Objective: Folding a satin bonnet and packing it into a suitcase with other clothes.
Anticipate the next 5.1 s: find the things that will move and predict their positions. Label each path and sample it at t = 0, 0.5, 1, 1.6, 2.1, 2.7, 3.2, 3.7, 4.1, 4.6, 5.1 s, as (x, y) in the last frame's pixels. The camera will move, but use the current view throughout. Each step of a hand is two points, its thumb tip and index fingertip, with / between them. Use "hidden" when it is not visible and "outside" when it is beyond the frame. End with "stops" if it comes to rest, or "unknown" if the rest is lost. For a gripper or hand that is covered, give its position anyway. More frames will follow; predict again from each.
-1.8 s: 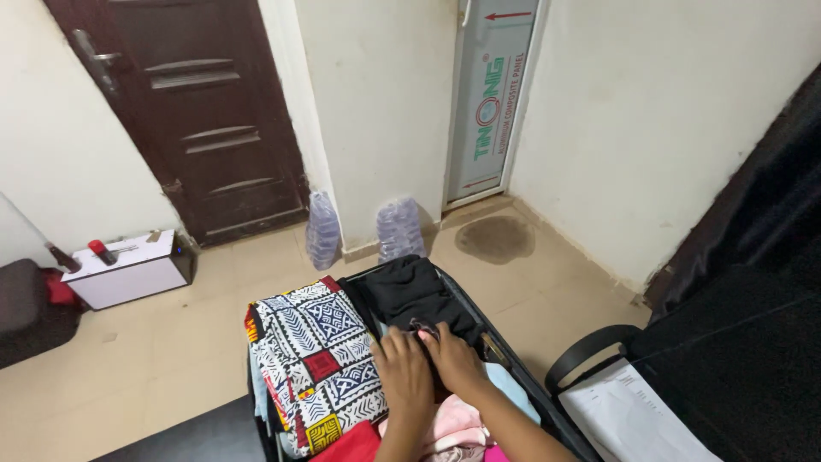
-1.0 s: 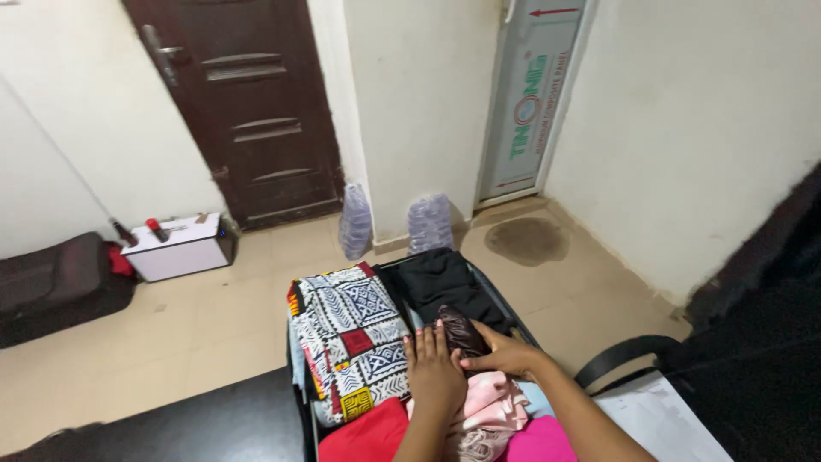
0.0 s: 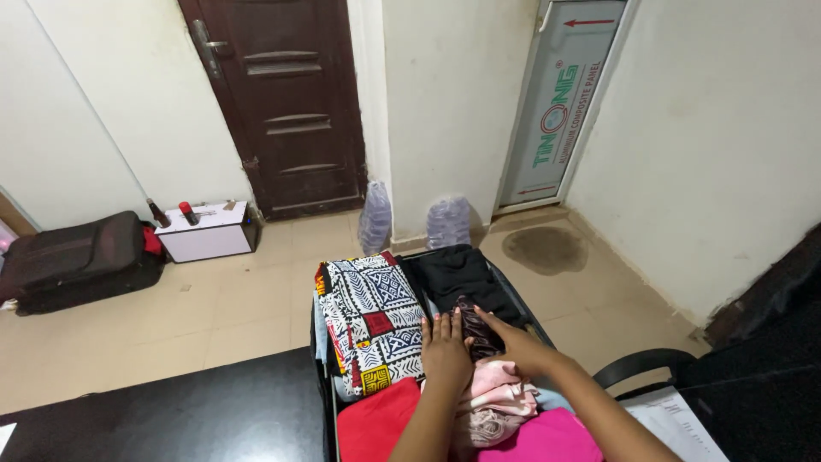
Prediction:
blue suitcase with orange trim: (443, 363) (443, 363) (443, 363) (443, 363) (443, 363) (443, 363) (443, 363) (443, 363) (485, 352) (532, 352) (565, 353)
left hand: (472, 338)/(455, 308) (471, 348)/(451, 316) (467, 352)/(451, 316) (470, 353)/(454, 312) (486, 348)/(477, 315) (585, 375)/(558, 341) (599, 396)/(575, 368) (592, 394)/(576, 373) (590, 393)/(575, 371) (591, 383)/(574, 374) (589, 377)/(573, 372)
right hand: (479, 366)/(477, 305) (479, 364)/(471, 298) (475, 364)/(472, 299) (481, 368)/(480, 300) (496, 366)/(507, 326) (646, 394)/(631, 394) unknown

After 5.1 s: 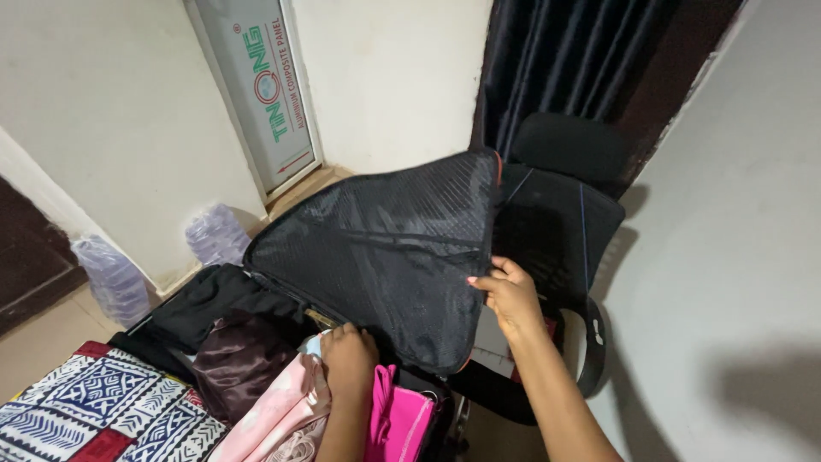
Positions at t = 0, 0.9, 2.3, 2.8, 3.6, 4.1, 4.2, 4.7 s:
blue suitcase with orange trim: (289, 349) (305, 328) (215, 430) (230, 421) (232, 401) stops
left hand: (366, 331)/(354, 335) (362, 324)/(340, 310) outside/(19, 450) outside outside outside outside outside
right hand: (474, 280)/(480, 259) (438, 277)/(453, 268) outside (264, 387)/(300, 331) (252, 398)/(288, 339) (174, 442)/(188, 371) outside/(156, 395) outside/(97, 418)

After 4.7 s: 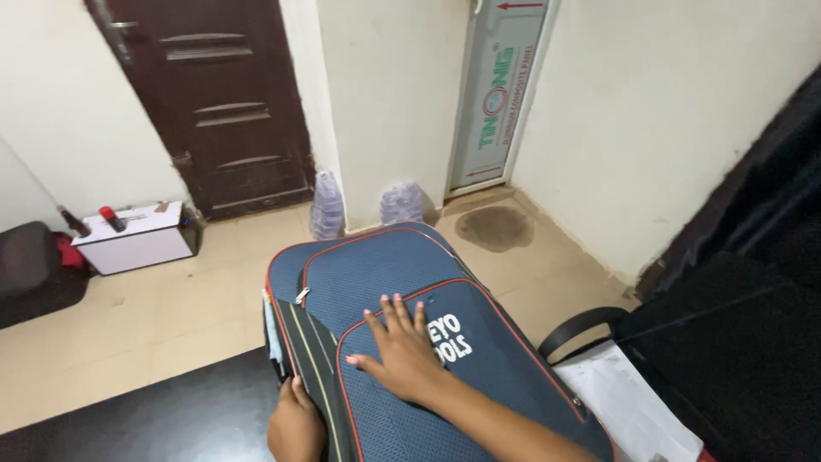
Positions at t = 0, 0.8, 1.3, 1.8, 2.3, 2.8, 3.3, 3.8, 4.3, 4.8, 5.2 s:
blue suitcase with orange trim: (423, 349) (416, 349) (413, 349) (411, 345) (408, 346) (405, 341) (411, 352) (404, 359) (396, 359) (387, 339) (389, 326)
left hand: (297, 379)/(292, 378) (271, 373)/(252, 357) (295, 358)/(287, 333) (279, 340)/(278, 325) (285, 326)/(276, 300) (299, 326)/(296, 309) (283, 338)/(274, 313) (276, 349)/(261, 330) (339, 354)/(318, 322) (422, 349)/(407, 313) (505, 397)/(491, 345)
right hand: (353, 361)/(372, 309) (285, 342)/(297, 293) (275, 334)/(299, 296) (279, 339)/(299, 299) (272, 340)/(292, 299) (270, 355)/(290, 304) (275, 353)/(288, 301) (265, 352)/(290, 307) (397, 334)/(395, 323) (569, 383)/(569, 387) (589, 410)/(572, 415)

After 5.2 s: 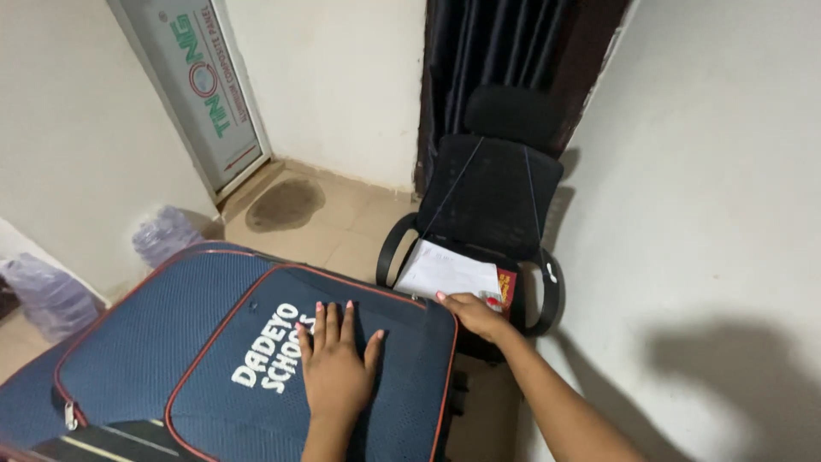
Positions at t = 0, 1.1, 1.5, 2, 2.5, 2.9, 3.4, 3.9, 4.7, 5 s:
blue suitcase with orange trim: (244, 357) (268, 359) stops
right hand: (439, 295)/(433, 308) (442, 306)/(434, 297) (439, 307)/(428, 293) (442, 303)/(435, 298) (446, 303)/(438, 295) (444, 308)/(436, 302) (450, 310)/(444, 302) (440, 309)/(438, 304) (462, 332)/(454, 322) (466, 352)/(468, 348)

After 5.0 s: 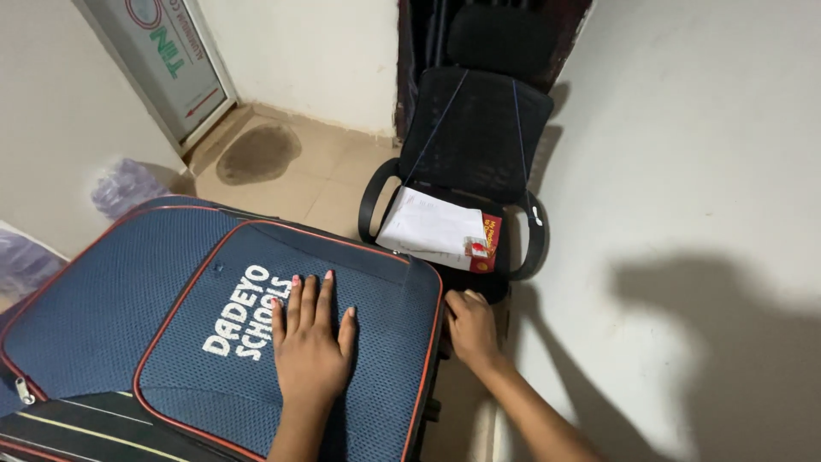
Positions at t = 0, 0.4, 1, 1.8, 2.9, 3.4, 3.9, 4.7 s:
blue suitcase with orange trim: (228, 331) (221, 332) (216, 340) (211, 362) (213, 379) (198, 369) (176, 385) (197, 384)
left hand: (348, 310)/(323, 273) (347, 310)/(322, 273) (350, 314)/(322, 278) (373, 351)/(323, 302) (376, 354)/(327, 305) (368, 368)/(329, 320) (227, 454)/(228, 438) outside
right hand: (448, 307)/(449, 303) (433, 347)/(437, 345) (419, 365)/(430, 355) (417, 368)/(424, 356) outside outside outside outside

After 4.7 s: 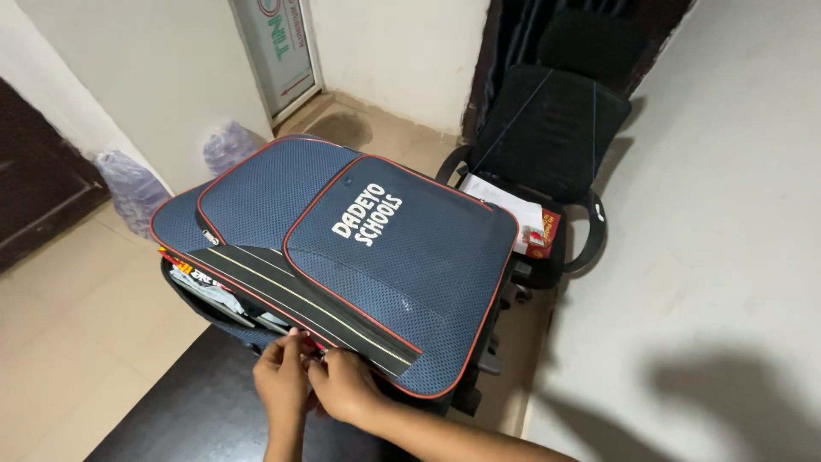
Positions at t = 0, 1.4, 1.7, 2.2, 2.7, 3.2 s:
blue suitcase with orange trim: (340, 263) (325, 220) (320, 220) (314, 227) stops
left hand: (292, 332)/(304, 338) (344, 242)/(299, 228) (343, 254)/(300, 240) (348, 249)/(303, 239) (352, 245)/(307, 239) (334, 237)/(308, 231)
right hand: (312, 362)/(321, 370) (300, 132)/(314, 127) (281, 128)/(300, 126) (284, 119)/(307, 129) (297, 125)/(308, 123) (282, 129)/(288, 118)

